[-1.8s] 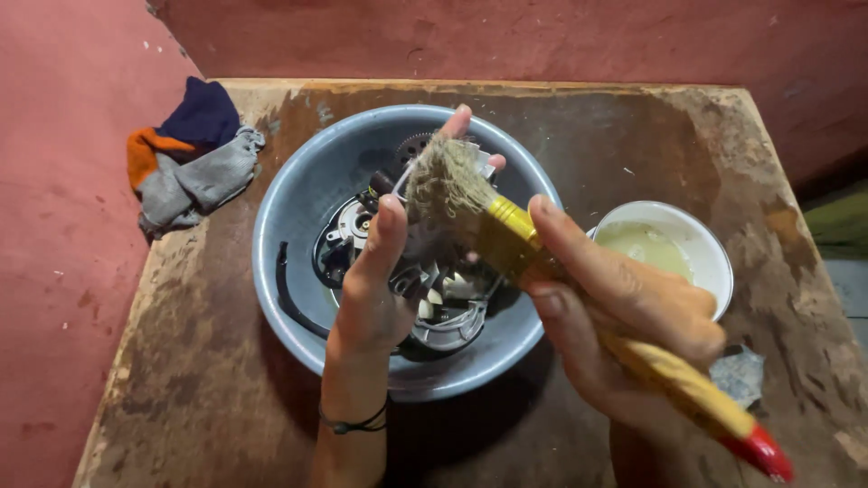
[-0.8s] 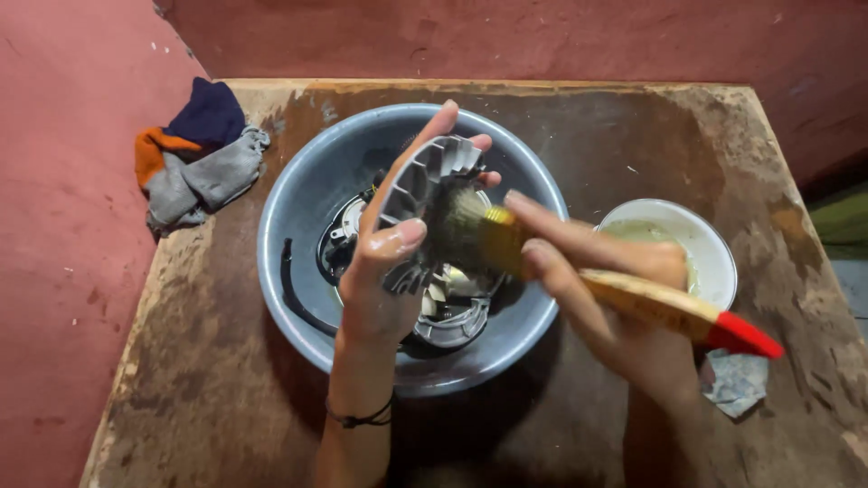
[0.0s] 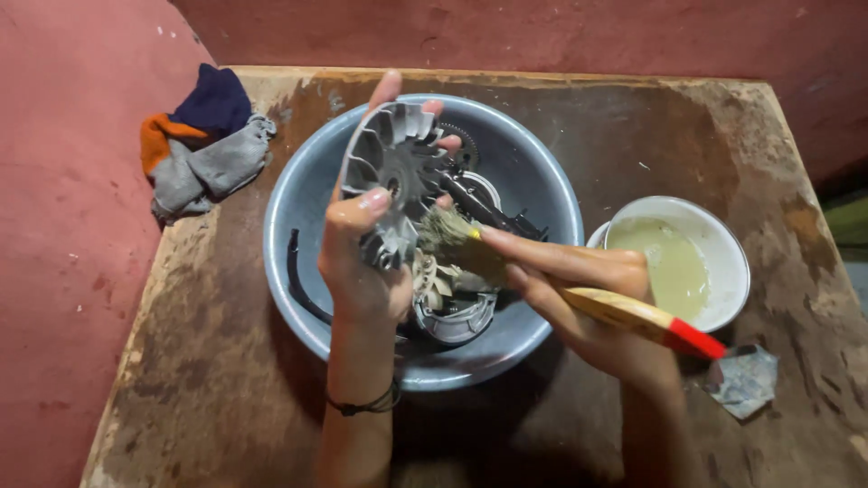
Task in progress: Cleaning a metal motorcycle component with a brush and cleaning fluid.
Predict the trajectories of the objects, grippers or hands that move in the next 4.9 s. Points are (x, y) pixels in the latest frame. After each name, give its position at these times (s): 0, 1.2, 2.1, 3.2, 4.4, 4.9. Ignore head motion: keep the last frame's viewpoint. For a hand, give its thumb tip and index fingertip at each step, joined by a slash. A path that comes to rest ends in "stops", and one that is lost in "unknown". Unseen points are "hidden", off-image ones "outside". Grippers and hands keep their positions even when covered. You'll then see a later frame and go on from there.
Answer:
round finned metal pulley plate: (393, 186) (406, 193) (407, 187) (432, 195) (440, 204) (436, 201)
yellow paintbrush with red tip: (563, 290) (577, 280) (553, 343) (579, 291) (571, 237) (571, 244)
left hand: (386, 198)/(393, 81) (406, 212)/(411, 101) (392, 200)/(407, 98) (391, 201)/(455, 118) (428, 214)/(461, 122) (422, 205)/(446, 119)
right hand: (514, 271)/(493, 232) (522, 256)/(507, 214) (519, 303)/(499, 259) (560, 255)/(541, 215) (590, 213)/(559, 170) (567, 213)/(553, 182)

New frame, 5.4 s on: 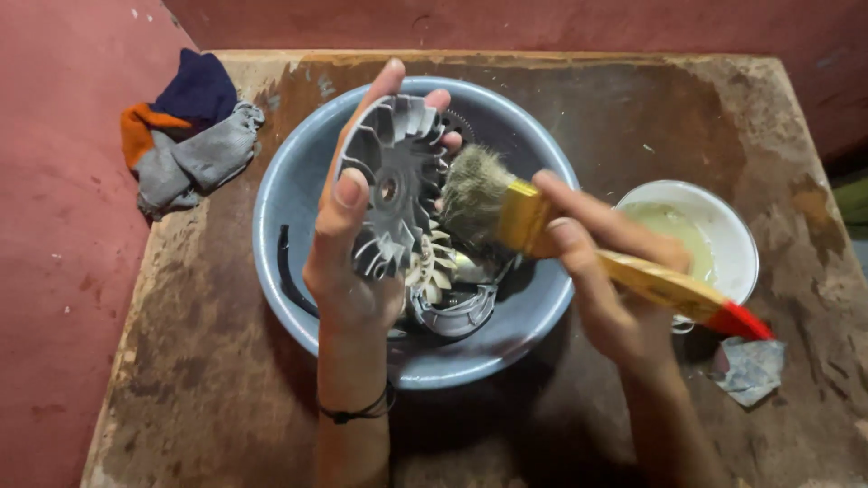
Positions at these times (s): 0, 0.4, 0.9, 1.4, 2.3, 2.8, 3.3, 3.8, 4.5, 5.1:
round finned metal pulley plate: (391, 187) (378, 181) (349, 180) (348, 177) (383, 192) (402, 194) (385, 190) (398, 191) (392, 188) (419, 185)
yellow paintbrush with red tip: (597, 258) (590, 301) (561, 307) (511, 290) (521, 293) (573, 284) (657, 260) (591, 297) (537, 342) (763, 244)
left hand: (355, 188)/(393, 81) (327, 182)/(375, 73) (273, 193)/(328, 74) (289, 192)/(328, 80) (343, 204)/(399, 91) (373, 197)/(434, 103) (353, 171)/(413, 100) (357, 167)/(429, 103) (363, 169)/(415, 94) (405, 161)/(431, 87)
right hand: (567, 227)/(559, 183) (546, 262)/(538, 218) (514, 256)/(509, 206) (472, 262)/(455, 215) (497, 263)/(447, 237) (551, 269)/(476, 258) (599, 227)/(550, 214) (540, 263)/(491, 248) (487, 298)/(444, 284) (722, 245)/(713, 216)

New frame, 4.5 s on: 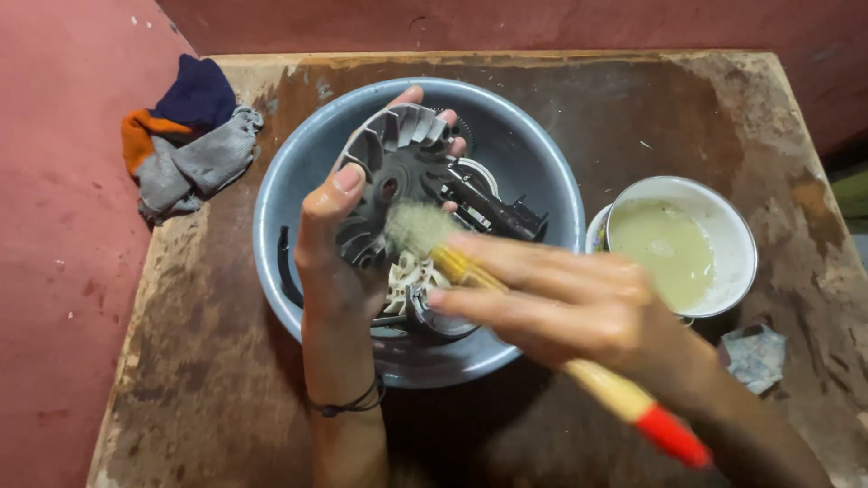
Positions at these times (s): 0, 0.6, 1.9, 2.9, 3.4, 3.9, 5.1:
round finned metal pulley plate: (392, 187) (418, 185) (391, 182) (386, 181) (383, 180) (383, 183) (354, 179)
yellow paintbrush with red tip: (536, 336) (760, 240) (742, 230) (698, 229) (746, 218) (679, 211) (425, 317)
left hand: (363, 168)/(414, 96) (404, 160)/(429, 89) (317, 148)/(417, 85) (309, 146)/(410, 88) (309, 142)/(404, 90) (310, 142)/(404, 95) (271, 137)/(362, 86)
right hand: (486, 294)/(444, 281) (719, 241)/(710, 213) (677, 230)/(679, 219) (641, 232)/(644, 224) (683, 215)/(677, 209) (631, 211)/(629, 213) (371, 270)/(339, 226)

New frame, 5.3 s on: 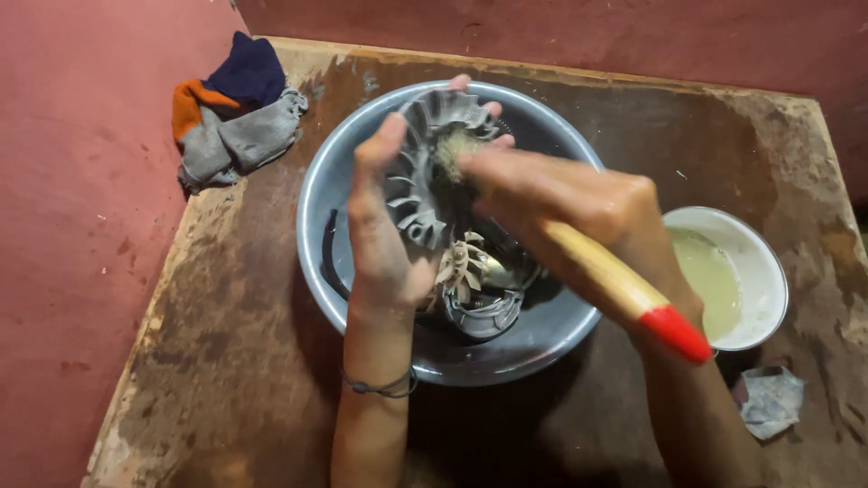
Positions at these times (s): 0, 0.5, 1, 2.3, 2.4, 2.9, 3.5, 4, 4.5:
round finned metal pulley plate: (431, 168) (446, 171) (430, 177) (432, 178) (433, 175) (426, 166) (460, 187) (465, 195) (495, 183)
yellow paintbrush with red tip: (559, 237) (597, 217) (553, 282) (576, 315) (566, 323) (590, 274) (645, 265) (592, 275) (615, 263)
left hand: (377, 125)/(455, 87) (388, 130)/(466, 90) (378, 129)/(448, 88) (383, 125)/(448, 88) (383, 125)/(450, 87) (384, 160)/(414, 75) (433, 159)/(472, 98) (438, 156)/(475, 112) (534, 215)/(519, 124)
right hand: (478, 220)/(458, 171) (486, 201)/(486, 136) (473, 269)/(461, 219) (491, 289)/(484, 243) (484, 303)/(476, 261) (512, 250)/(501, 217) (546, 234)/(541, 193) (524, 246)/(522, 201) (540, 235)/(552, 190)

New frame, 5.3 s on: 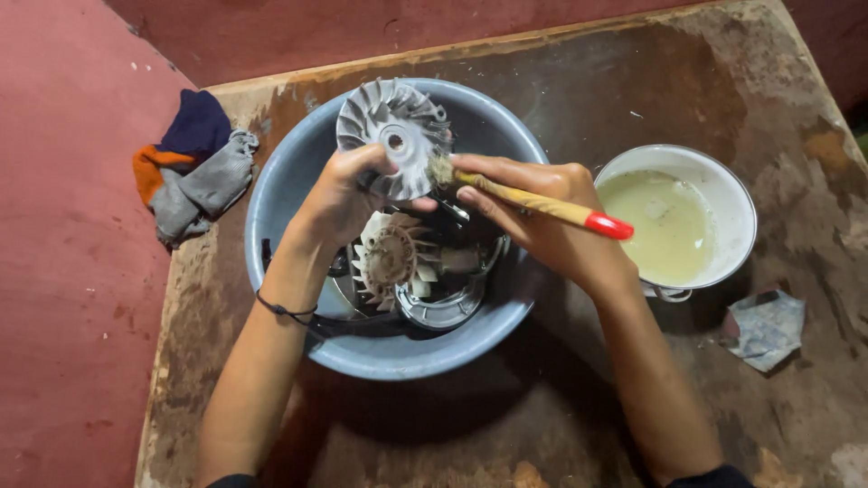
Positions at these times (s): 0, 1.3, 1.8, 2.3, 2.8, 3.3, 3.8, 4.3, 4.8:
round finned metal pulley plate: (393, 140) (372, 181) (374, 203) (375, 199) (367, 191) (361, 199) (368, 205) (363, 199) (351, 184)
yellow paintbrush with red tip: (526, 198) (492, 246) (481, 248) (509, 261) (512, 250) (501, 258) (500, 273) (506, 267) (505, 298)
left hand: (387, 154)/(423, 129) (363, 165)/(341, 134) (374, 182)/(377, 133) (382, 174)/(382, 121) (365, 167)/(355, 111) (358, 179)/(359, 123) (368, 184)/(369, 135) (361, 178)/(360, 129) (335, 150)/(315, 104)
right hand: (463, 193)/(454, 160) (425, 218)/(422, 187) (441, 239)/(438, 220) (434, 224)/(431, 195) (451, 216)/(449, 190) (438, 239)/(431, 213) (424, 243)/(420, 210) (451, 253)/(444, 224) (422, 252)/(426, 216)

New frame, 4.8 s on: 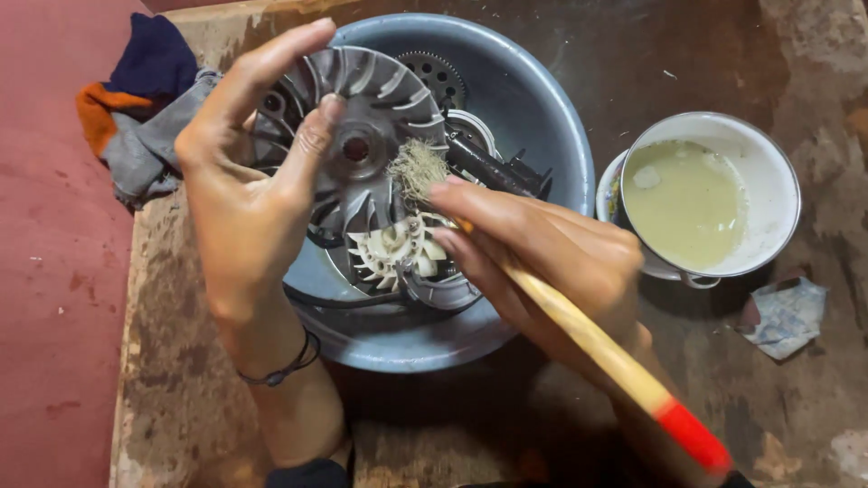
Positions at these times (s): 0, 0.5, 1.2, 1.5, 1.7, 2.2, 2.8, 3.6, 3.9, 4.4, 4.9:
round finned metal pulley plate: (353, 145) (383, 175) (413, 200) (413, 198) (403, 206) (399, 176) (442, 187) (352, 84) (375, 52) (364, 101) (378, 121)
yellow paintbrush with red tip: (542, 296) (551, 261) (575, 263) (576, 272) (590, 280) (570, 239) (547, 227) (479, 146) (515, 123) (739, 158) (573, 215)
left hand: (334, 99)/(308, 36) (384, 150)/(389, 85) (420, 191)/(437, 91) (421, 186)/(435, 97) (411, 184)/(405, 85) (382, 118)/(375, 72) (424, 176)/(357, 61) (300, 15)/outside (371, 73)/outside (365, 104)/(340, 66) (381, 108)/(355, 74)
right hand: (441, 233)/(451, 192) (479, 215)/(474, 182) (483, 214)/(485, 178) (482, 213)/(484, 176) (484, 205)/(486, 167) (481, 184)/(483, 141) (465, 169)/(474, 125) (422, 160)/(409, 116) (443, 120)/(423, 114) (621, 88)/(627, 32) (499, 160)/(498, 119)

